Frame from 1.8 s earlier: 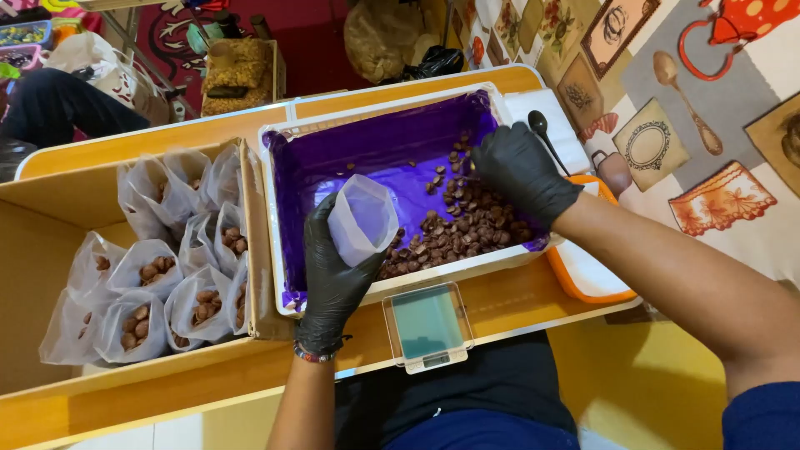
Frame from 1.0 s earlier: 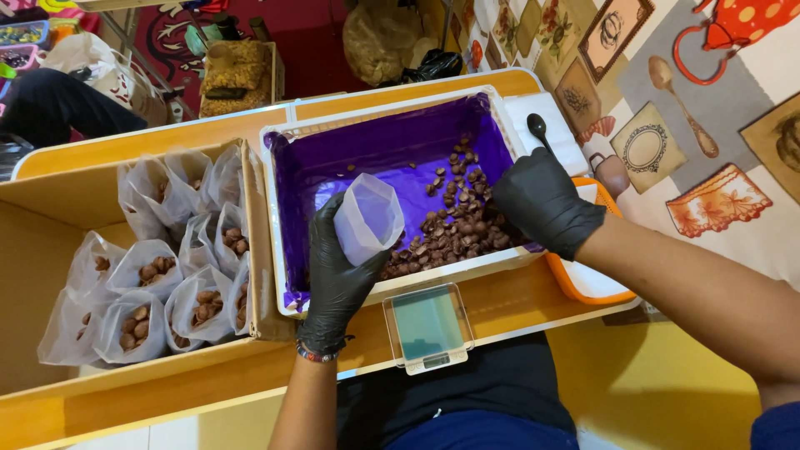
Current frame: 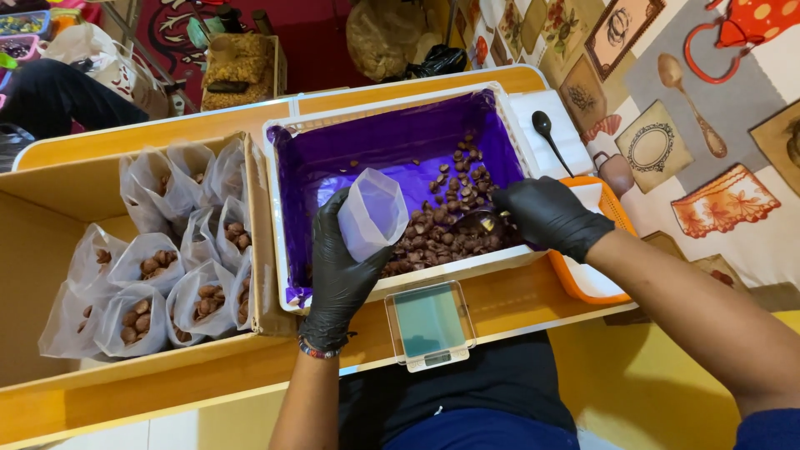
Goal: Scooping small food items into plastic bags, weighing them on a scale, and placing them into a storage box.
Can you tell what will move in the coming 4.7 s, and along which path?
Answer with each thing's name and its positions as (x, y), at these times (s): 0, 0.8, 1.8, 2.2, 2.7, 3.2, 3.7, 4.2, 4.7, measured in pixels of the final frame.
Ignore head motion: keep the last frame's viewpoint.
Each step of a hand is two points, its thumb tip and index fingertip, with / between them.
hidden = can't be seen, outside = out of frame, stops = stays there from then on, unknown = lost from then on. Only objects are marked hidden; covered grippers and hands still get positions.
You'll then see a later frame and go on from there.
translucent plastic bag: (372, 216) (373, 215) (346, 211) (385, 207) stops
metal scoop: (480, 225) (449, 227) (411, 228) (459, 181) (454, 169) (442, 169) (449, 156) (431, 166) (439, 163)
left hand: (393, 243)/(349, 192) (394, 240)/(349, 192) (384, 229)/(326, 190) (401, 239)/(363, 182) (405, 234)/(377, 188) (401, 231)/(376, 190) stops
right hand: (514, 219)/(495, 210) (480, 222)/(473, 214) (442, 230)/(433, 220) (501, 176)/(494, 167) (500, 144)/(487, 136) (497, 123)/(471, 128) (502, 113)/(478, 111) (480, 125)/(467, 127) (493, 115)/(480, 132)

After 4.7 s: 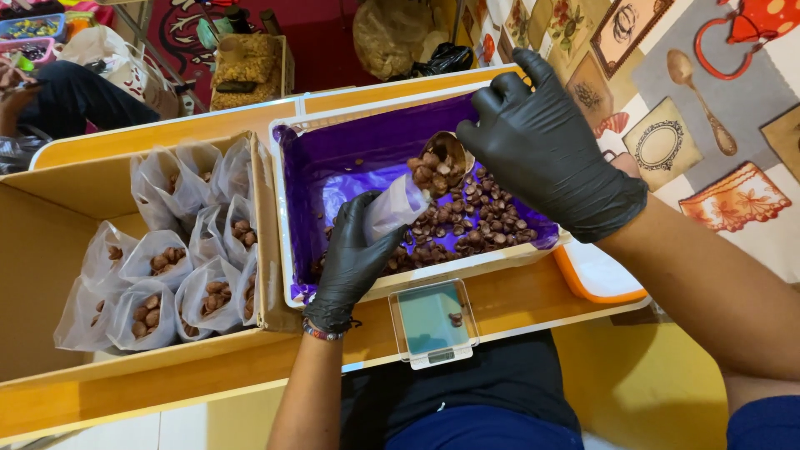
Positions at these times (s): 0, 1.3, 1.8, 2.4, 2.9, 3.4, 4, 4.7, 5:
translucent plastic bag: (395, 209) (384, 202) (390, 207) (388, 207) (384, 209) (390, 225) (394, 180) (381, 175) (396, 190)
metal scoop: (442, 162) (435, 142) (424, 135) (421, 144) (405, 126) (358, 155) (349, 89) (453, 94) (412, 81)
left hand: (400, 226)/(381, 193) (390, 219)/(371, 187) (398, 223)/(379, 189) (403, 223)/(384, 195) (390, 218)/(378, 191) (390, 210)/(363, 172) (347, 204)/(390, 186) (341, 200)/(359, 175) (345, 201)/(355, 181)
right hand: (497, 115)/(484, 131) (487, 98)/(473, 102) (466, 112)/(471, 101) (469, 132)/(465, 122) (457, 154)/(441, 126) (395, 152)/(384, 134) (399, 97)/(377, 66) (434, 140)/(422, 106) (409, 138)/(409, 122)

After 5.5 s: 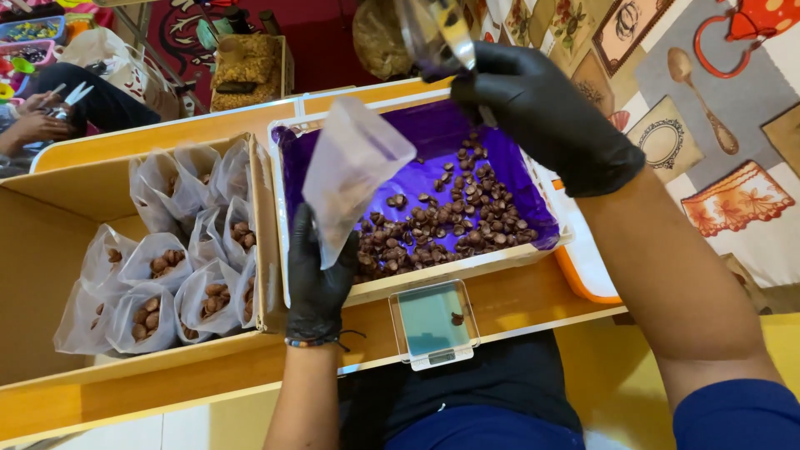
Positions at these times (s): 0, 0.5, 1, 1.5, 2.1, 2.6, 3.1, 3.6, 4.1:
translucent plastic bag: (350, 172) (323, 188) (325, 193) (330, 191) (353, 188) (377, 194) (390, 188) stops
metal scoop: (438, 35) (409, 174) (390, 221) (367, 242) (451, 157) (464, 136) (445, 117) (446, 117) (447, 103)
left hand: (337, 232)/(314, 195) (332, 224)/(308, 195) (298, 213)/(304, 201) (288, 210)/(308, 197) (309, 199)/(326, 195) (338, 202)/(355, 187) (344, 201)/(368, 182) (357, 205)/(375, 186) (357, 206)/(369, 186)
right hand: (459, 87)/(422, 75) (441, 182)/(435, 171) (420, 217)/(416, 212) (399, 241)/(391, 228) (499, 163)/(491, 147) (514, 123)/(505, 109) (524, 62)/(498, 68) (513, 28)/(506, 64) (492, 23)/(494, 53)

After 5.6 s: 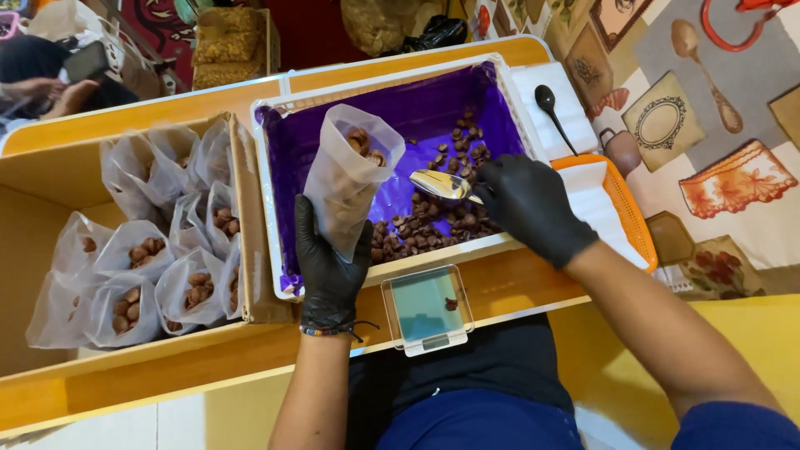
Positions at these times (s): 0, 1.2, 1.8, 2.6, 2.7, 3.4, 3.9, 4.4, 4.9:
translucent plastic bag: (349, 179) (360, 183) (365, 183) (409, 214) (408, 214) (422, 279) (370, 320) (373, 313) (375, 309)
brown chocolate cereal piece: (450, 304) (441, 274) hidden hidden hidden hidden hidden hidden hidden
left hand: (300, 190)/(329, 184) (311, 200)/(343, 174) (378, 234)/(329, 195) (368, 226)/(404, 207) (409, 271)/(376, 222) (375, 290)/(402, 265) (339, 328)/(363, 301) (344, 322)/(371, 294) (347, 321)/(369, 296)
right hand: (481, 190)/(484, 181) (444, 288)/(439, 269) (390, 185)/(381, 162) (393, 135)/(390, 133) (394, 139)/(393, 134) (475, 262)/(452, 221) (427, 374)/(405, 353) (427, 375)/(403, 350) (428, 370)/(420, 360)

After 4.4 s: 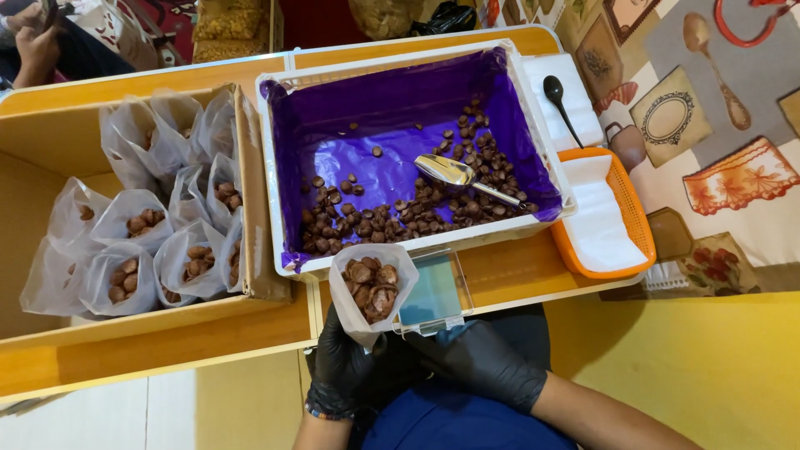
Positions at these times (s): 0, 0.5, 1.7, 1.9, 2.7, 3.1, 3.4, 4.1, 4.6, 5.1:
translucent plastic bag: (371, 294) (373, 290) (354, 239) (302, 183) (306, 162) (290, 165) (286, 169) (325, 161) (365, 158) (365, 156)
metal scoop: (449, 171) (449, 171) (446, 171) (448, 171) (386, 193) (378, 155) (352, 192) (418, 120) (433, 71) (423, 51)
left hand: (342, 301)/(369, 275) (345, 300)/(367, 278) (310, 226)/(352, 210) (279, 207)/(310, 185) (276, 189)/(295, 182) (267, 195)/(286, 183) (265, 193)/(283, 183) (290, 180)/(307, 173) (328, 178)/(338, 157) (329, 178)/(340, 160)
right hand: (422, 357)/(400, 331) (425, 350)/(416, 341) (478, 187)/(486, 174) (471, 192)/(481, 190) (428, 186)/(416, 173) (413, 162)/(411, 143) (382, 198)/(375, 181) (468, 119)/(460, 104) (506, 16)/(466, 11) outside

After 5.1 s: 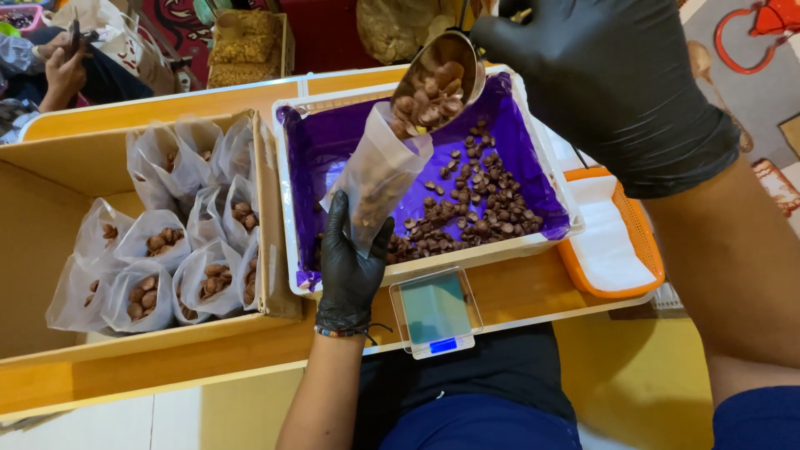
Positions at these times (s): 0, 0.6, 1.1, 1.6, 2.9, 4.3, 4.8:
translucent plastic bag: (379, 177) (381, 177) (382, 178) (373, 177) (422, 222) (466, 298) (451, 302)
metal scoop: (439, 84) (438, 92) (438, 94) (453, 97) hidden (454, 212) (454, 212)
left hand: (344, 199)/(354, 181) (345, 198)/(355, 181) (346, 198)/(357, 180) (342, 202)/(348, 180) (420, 272)/(391, 223) (380, 321)/(379, 310) (402, 314)/(391, 292)
right hand: (530, 10)/(500, 29) (510, 6)/(495, 31) (503, 6)/(492, 31) (506, 74)/(514, 65) (486, 206)/(471, 223) (513, 272)/(507, 268) (495, 278)/(484, 269)

